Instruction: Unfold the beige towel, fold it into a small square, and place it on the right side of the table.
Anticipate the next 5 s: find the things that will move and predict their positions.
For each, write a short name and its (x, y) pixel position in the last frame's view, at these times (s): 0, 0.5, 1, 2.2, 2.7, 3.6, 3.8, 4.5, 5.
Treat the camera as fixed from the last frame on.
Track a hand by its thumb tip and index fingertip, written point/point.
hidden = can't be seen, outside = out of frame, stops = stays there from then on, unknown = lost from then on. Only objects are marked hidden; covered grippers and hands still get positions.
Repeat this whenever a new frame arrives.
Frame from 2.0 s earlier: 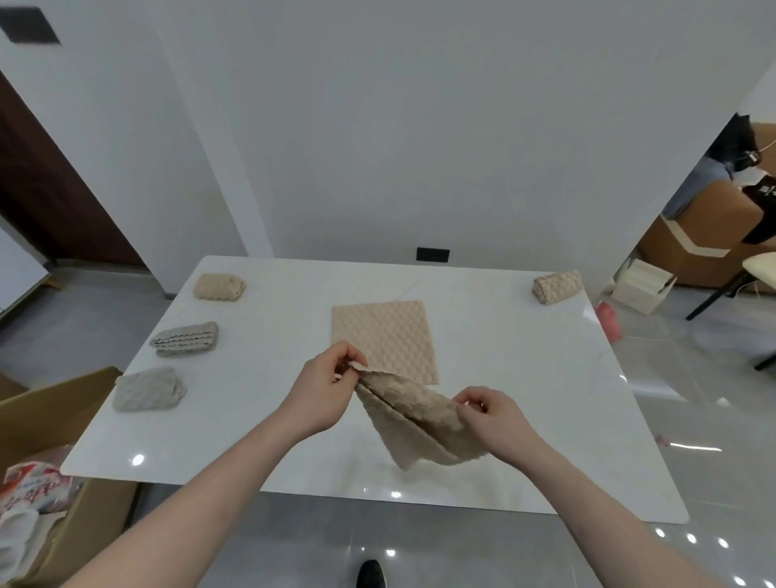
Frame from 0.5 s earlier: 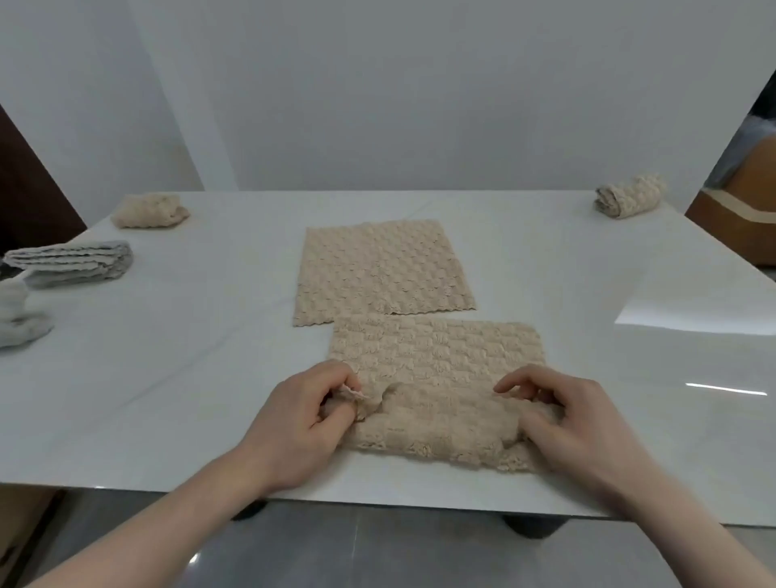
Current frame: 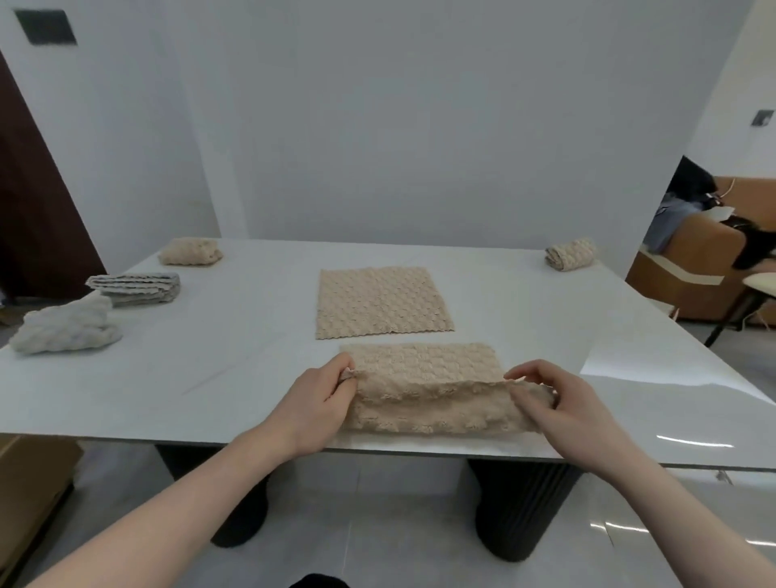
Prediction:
beige textured towel: (434, 390) (432, 395) (426, 381) (424, 382) (417, 384) (422, 378) (411, 375) (371, 378) (373, 373)
left hand: (351, 377)/(342, 390) (344, 367)/(338, 379) (345, 347)/(342, 357) (416, 387)/(406, 347) (381, 368)/(374, 343) (350, 353)/(358, 342) (343, 352)/(354, 354) (350, 339)/(347, 338) (348, 357)/(349, 333)
right hand: (513, 389)/(508, 384) (502, 365)/(503, 350) (483, 341)/(487, 330) (451, 374)/(455, 345) (450, 377)/(457, 347) (465, 333)/(472, 337) (444, 331)/(450, 333) (382, 352)/(373, 333) (380, 391)/(371, 385)

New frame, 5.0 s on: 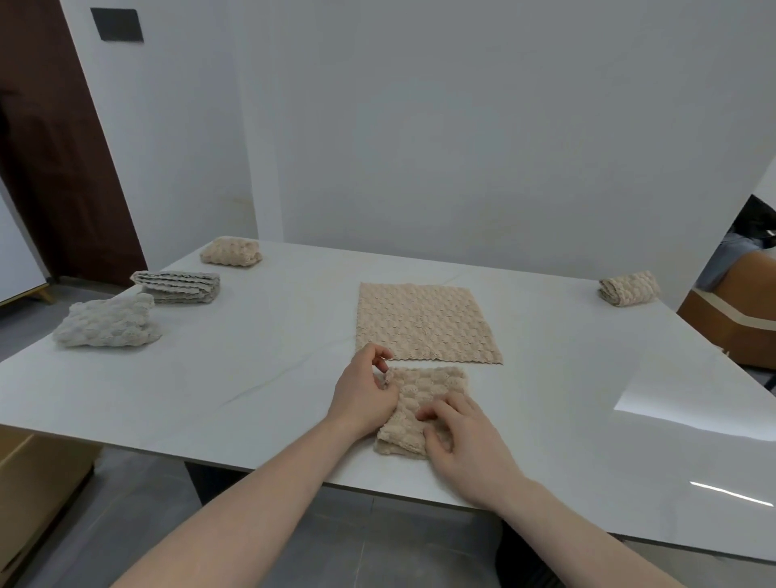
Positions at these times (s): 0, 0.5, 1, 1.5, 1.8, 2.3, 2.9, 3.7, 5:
beige textured towel: (418, 407) (417, 409) (419, 412) (431, 414) (428, 407) (430, 416) (427, 412) (432, 401) (629, 267)
left hand: (391, 385)/(394, 359) (388, 386)/(394, 358) (391, 386)/(395, 361) (397, 380)/(389, 389) (394, 384)/(396, 375) (389, 420)/(403, 411) (413, 416)/(382, 377) (420, 397)/(396, 394) (578, 285)/(544, 321)
right hand: (427, 429)/(417, 421) (426, 426)/(426, 383) (428, 428)/(426, 384) (452, 398)/(467, 369) (459, 397)/(454, 386) (465, 436)/(458, 426) (445, 419)/(455, 385) (445, 423)/(459, 411) (640, 304)/(632, 314)

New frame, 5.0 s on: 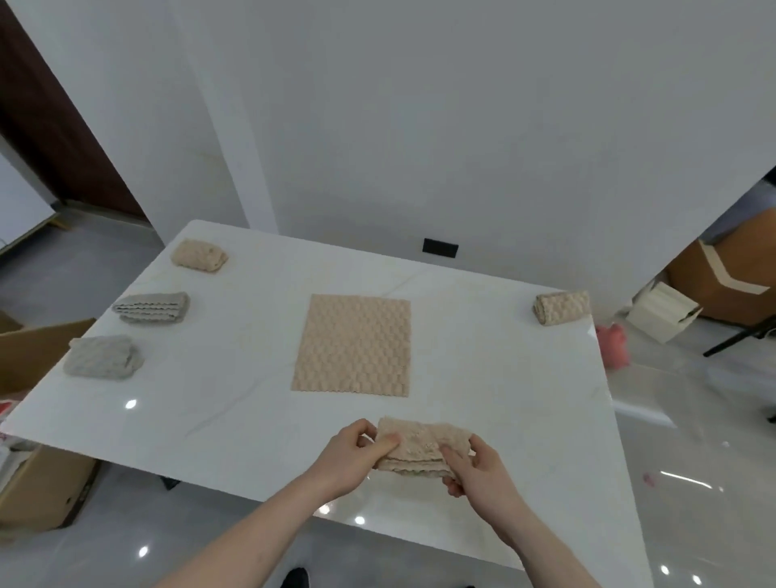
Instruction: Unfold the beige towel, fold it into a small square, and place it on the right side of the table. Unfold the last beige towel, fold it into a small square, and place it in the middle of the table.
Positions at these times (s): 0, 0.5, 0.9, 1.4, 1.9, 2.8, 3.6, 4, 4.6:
beige textured towel: (422, 446) (507, 431) (533, 396) (558, 380) (547, 393) (558, 394) stops
beige textured towel: (355, 344) (355, 344) (355, 344) (355, 344) (355, 344) (355, 344) (355, 344) (357, 343) (400, 410)
left hand: (399, 437)/(378, 450) (488, 423)/(478, 430) (522, 394)/(507, 391) (545, 377)/(539, 369) (531, 396)/(536, 387) (567, 421)/(566, 395) (486, 418)/(474, 394) (403, 401)/(390, 383) (383, 406)/(398, 382)
right hand: (444, 450)/(442, 450) (529, 435)/(526, 433) (561, 397)/(561, 394) (582, 389)/(588, 380) (591, 406)/(570, 392) (594, 404)/(575, 388) (569, 407)/(556, 379) (527, 426)/(515, 399) (439, 440)/(446, 389)

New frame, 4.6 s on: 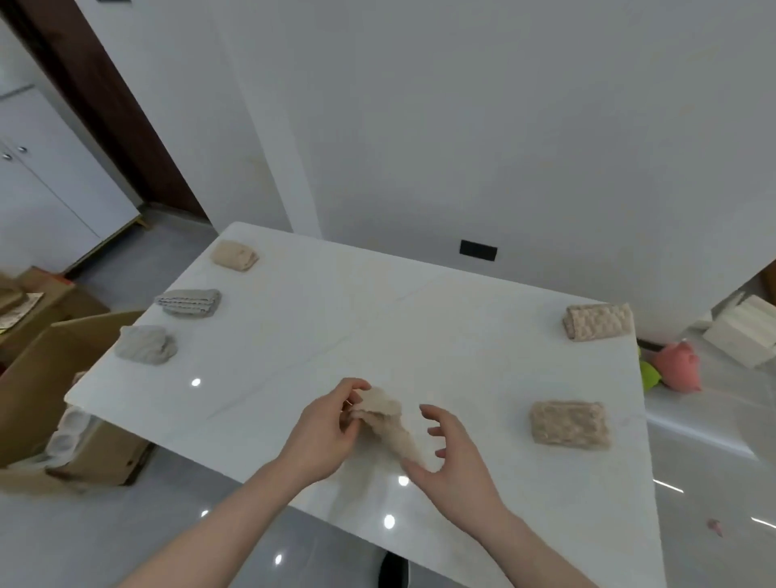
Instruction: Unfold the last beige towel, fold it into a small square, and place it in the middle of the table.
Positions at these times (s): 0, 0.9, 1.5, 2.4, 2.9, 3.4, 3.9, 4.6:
beige textured towel: (386, 421) (305, 380) (298, 390) (314, 425) (323, 429) (338, 422) (335, 420) (325, 417)
left hand: (355, 417)/(371, 394) (216, 344)/(232, 342) (216, 405)/(222, 406) (236, 464)/(229, 467) (245, 431)/(246, 423) (270, 416)/(274, 389) (297, 474)/(310, 431) (261, 423)/(268, 392)
right hand: (404, 460)/(419, 407) (340, 365)/(318, 364) (320, 429)/(307, 420) (321, 482)/(322, 494) (333, 460)/(338, 457) (344, 439)/(368, 419) (344, 447)/(386, 426) (307, 434)/(313, 434)

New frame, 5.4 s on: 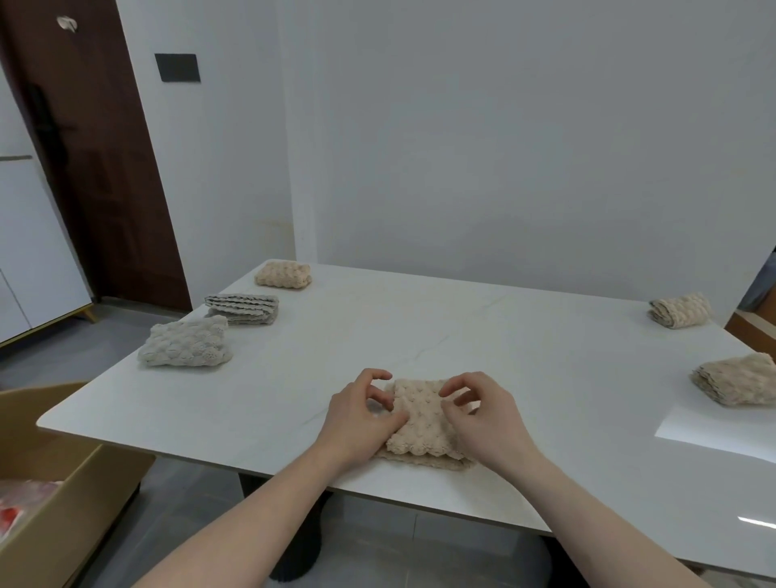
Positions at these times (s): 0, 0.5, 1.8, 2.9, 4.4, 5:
beige textured towel: (423, 422) (422, 419) (424, 422) (424, 412) (431, 409) (450, 355)
left hand: (409, 411)/(394, 379) (401, 413)/(410, 407) (398, 401)/(402, 402) (410, 397)/(396, 407) (401, 407)/(404, 390) (422, 339)/(412, 358)
right hand: (450, 405)/(442, 401) (435, 434)/(428, 431) (464, 414)/(453, 398) (449, 415)/(460, 430) (458, 418)/(457, 401) (478, 349)/(482, 348)

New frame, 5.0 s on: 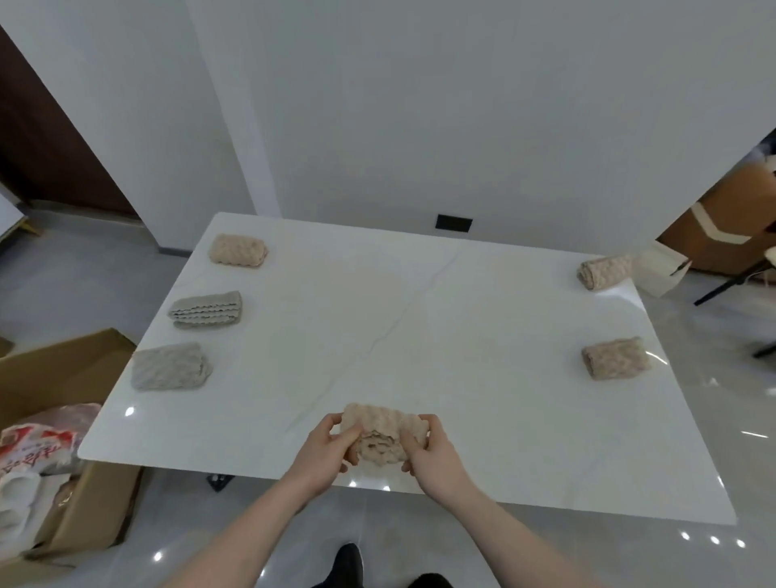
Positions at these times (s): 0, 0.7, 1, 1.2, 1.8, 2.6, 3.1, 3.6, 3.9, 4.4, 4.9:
beige textured towel: (383, 433) (510, 434) (594, 445) (612, 442) (648, 431) (657, 411) (654, 402) (668, 419) (675, 426) (671, 430) (660, 427)
left hand: (363, 424)/(358, 425) (498, 431)/(482, 432) (590, 440)/(566, 445) (596, 439)/(590, 436) (622, 431)/(628, 440) (694, 470)/(667, 421) (650, 414)/(613, 395) (646, 419)/(642, 393) (686, 460)/(682, 452) (668, 444)/(646, 426) (648, 444)/(629, 421)
right hand: (403, 431)/(406, 426) (535, 451)/(535, 434) (624, 460)/(619, 449) (642, 456)/(637, 445) (677, 439)/(666, 427) (699, 419)/(680, 392) (668, 395)/(656, 368) (680, 414)/(664, 407) (691, 435)/(671, 426) (681, 433)/(668, 412) (672, 429)/(672, 426)

